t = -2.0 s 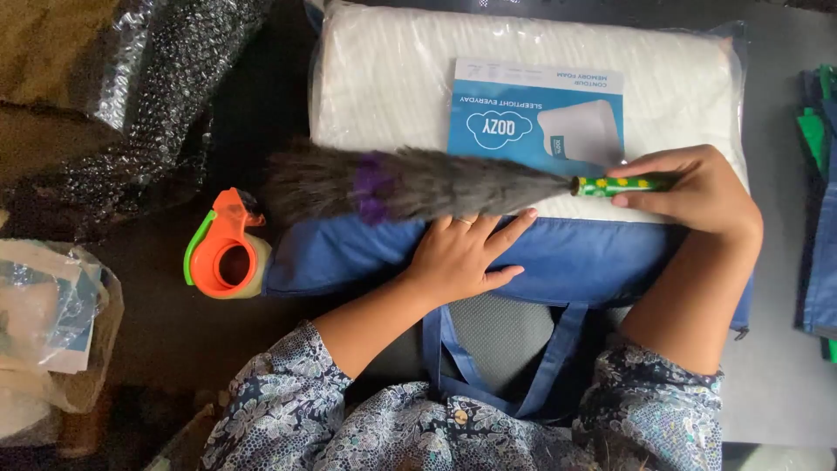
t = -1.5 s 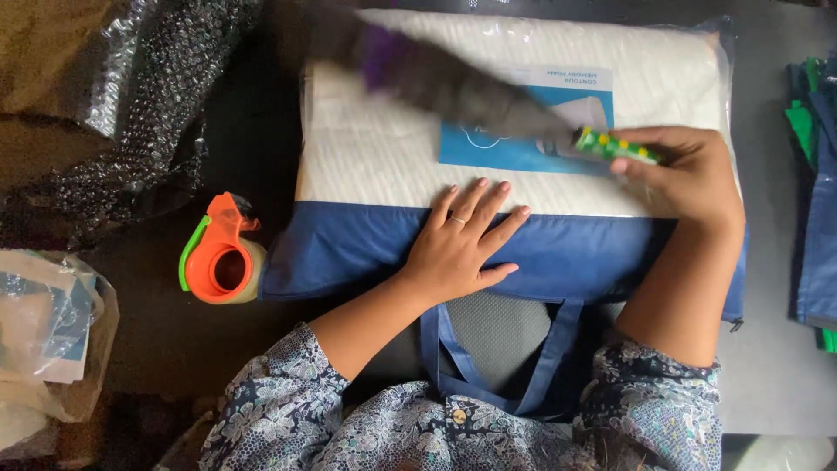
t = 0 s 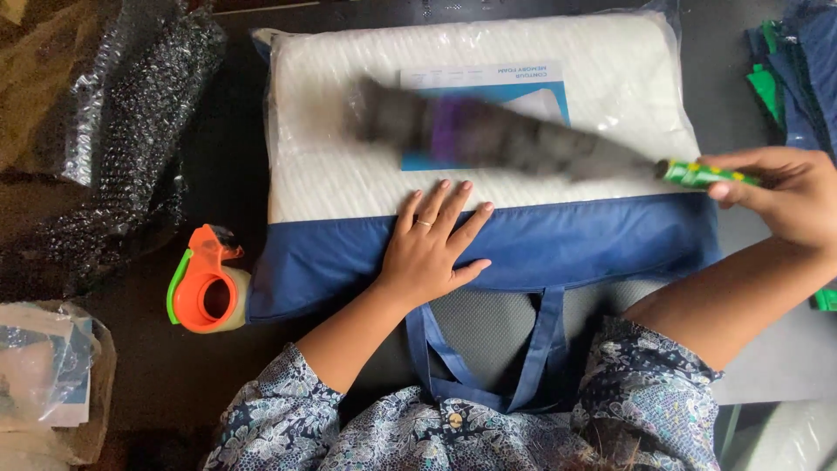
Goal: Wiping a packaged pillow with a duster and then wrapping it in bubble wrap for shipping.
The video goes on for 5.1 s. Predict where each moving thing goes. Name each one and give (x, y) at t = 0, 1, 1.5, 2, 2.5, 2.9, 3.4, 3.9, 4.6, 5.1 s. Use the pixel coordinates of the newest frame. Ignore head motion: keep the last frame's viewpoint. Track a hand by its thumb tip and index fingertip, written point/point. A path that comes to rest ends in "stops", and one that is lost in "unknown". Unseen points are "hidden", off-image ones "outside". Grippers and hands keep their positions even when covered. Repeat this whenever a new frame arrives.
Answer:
gray and purple feather duster with green handle: (556, 148) (600, 83) (593, 180) (683, 78) (731, 78) (611, 161) (585, 131) (507, 41) (653, 37) (606, 51)
right hand: (710, 191)/(707, 158) (709, 150)/(718, 128) (747, 212)/(744, 196) (800, 177)/(797, 174) (809, 162)/(801, 165) (773, 198)/(768, 188) unknown

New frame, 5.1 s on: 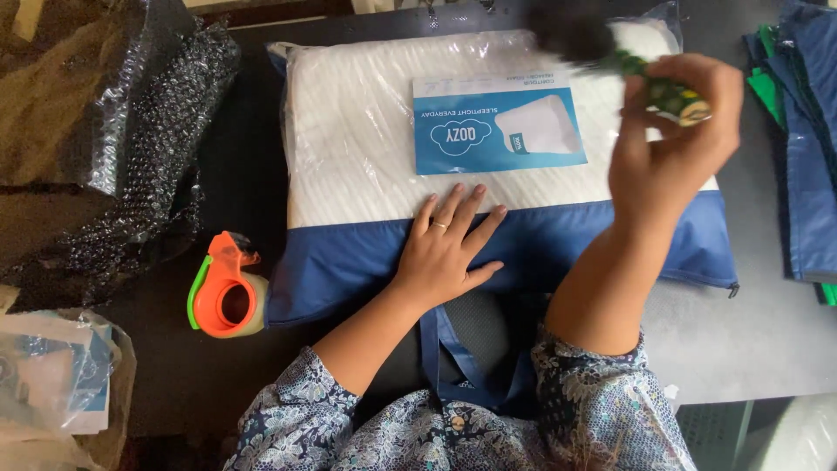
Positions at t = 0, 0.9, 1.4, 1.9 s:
gray and purple feather duster with green handle: (608, 55) (641, 51) (489, 101) (416, 84)
right hand: (639, 79)/(659, 70) (667, 71)/(686, 65) (673, 125)/(686, 97) (493, 128)/(511, 106)

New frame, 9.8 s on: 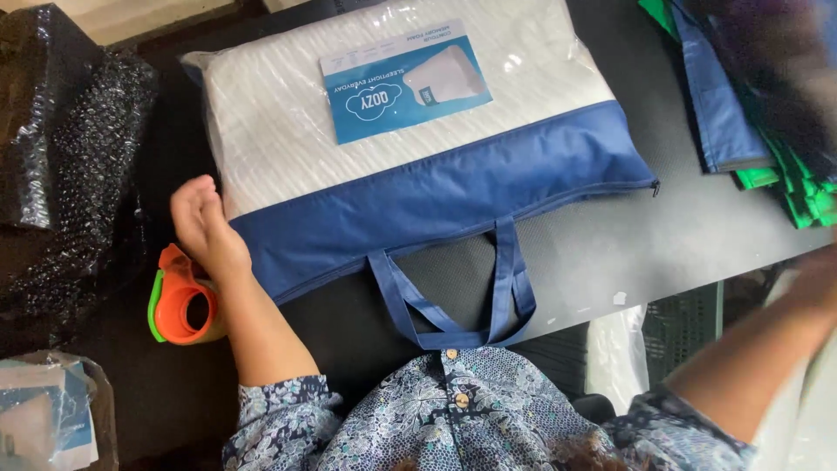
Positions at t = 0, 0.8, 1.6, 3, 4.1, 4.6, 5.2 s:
gray and purple feather duster with green handle: hidden (675, 114) (675, 114) (675, 114) (437, 73) (387, 37) (350, 106)
white pillow packaged in a blue and clear bag: (418, 131) (416, 127) (421, 103) (417, 118) (403, 105) stops
left hand: (210, 193)/(206, 180) (297, 268)/(232, 247) outside (260, 253)/(234, 238) (452, 252)/(454, 212) (473, 217)/(481, 187) (471, 220)/(478, 190)

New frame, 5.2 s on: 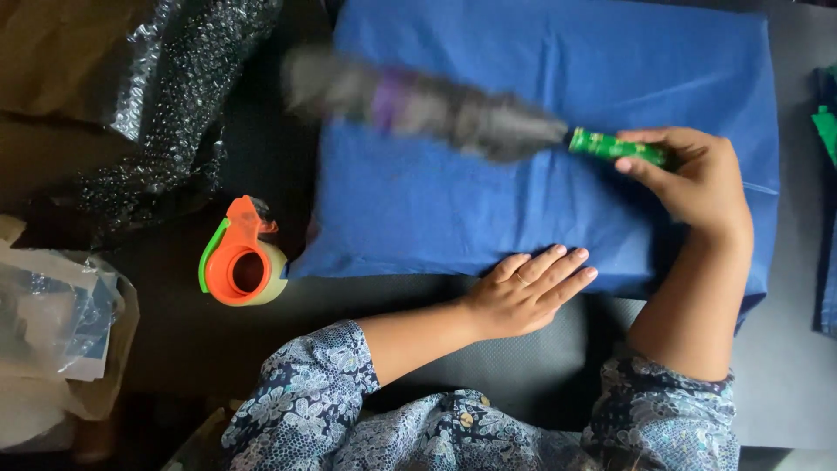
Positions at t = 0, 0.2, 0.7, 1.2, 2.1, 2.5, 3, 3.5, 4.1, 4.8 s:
gray and purple feather duster with green handle: (484, 124) (559, 55) (467, 144) (518, 203) (571, 180) (677, 77) (650, 93) (696, 157) (792, 133) (810, 135)
left hand: (566, 295)/(592, 272) (568, 295)/(592, 272) (565, 293)/(592, 272) (558, 293)/(586, 273) (551, 292)/(582, 273) (550, 294)/(580, 275) (546, 292)/(578, 274) (550, 299)/(583, 276) stops
right hand: (619, 165)/(624, 136) (639, 131)/(649, 109) (612, 174)/(609, 146) (710, 221)/(701, 187) (744, 218)/(737, 194) (784, 172)/(789, 150) (768, 178)/(775, 165) outside outside outside

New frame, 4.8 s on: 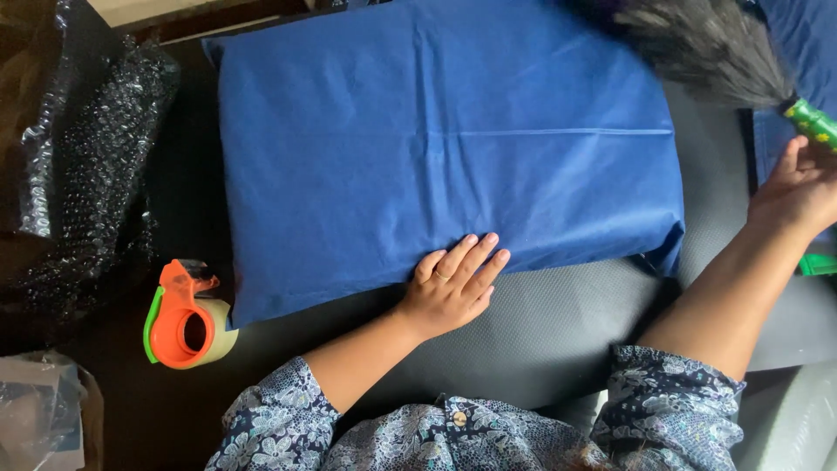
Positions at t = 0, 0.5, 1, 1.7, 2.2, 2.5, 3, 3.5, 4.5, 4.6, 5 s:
gray and purple feather duster with green handle: (719, 55) (686, 99) (649, 87) (478, 29) (352, 48) (483, 34) (415, 36) (610, 27) (257, 119) (260, 125) (338, 247)
left hand: (491, 279)/(505, 254) (493, 279)/(506, 255) (515, 336)/(536, 319) (490, 318)/(510, 309) (497, 313)/(514, 304) (488, 316)/(510, 307) (482, 318)/(504, 306) (492, 316)/(499, 314) (500, 310)/(515, 303) (498, 311)/(511, 304) (494, 313)/(508, 310)
right hand: outside/(835, 133) (816, 166)/(818, 155) unknown

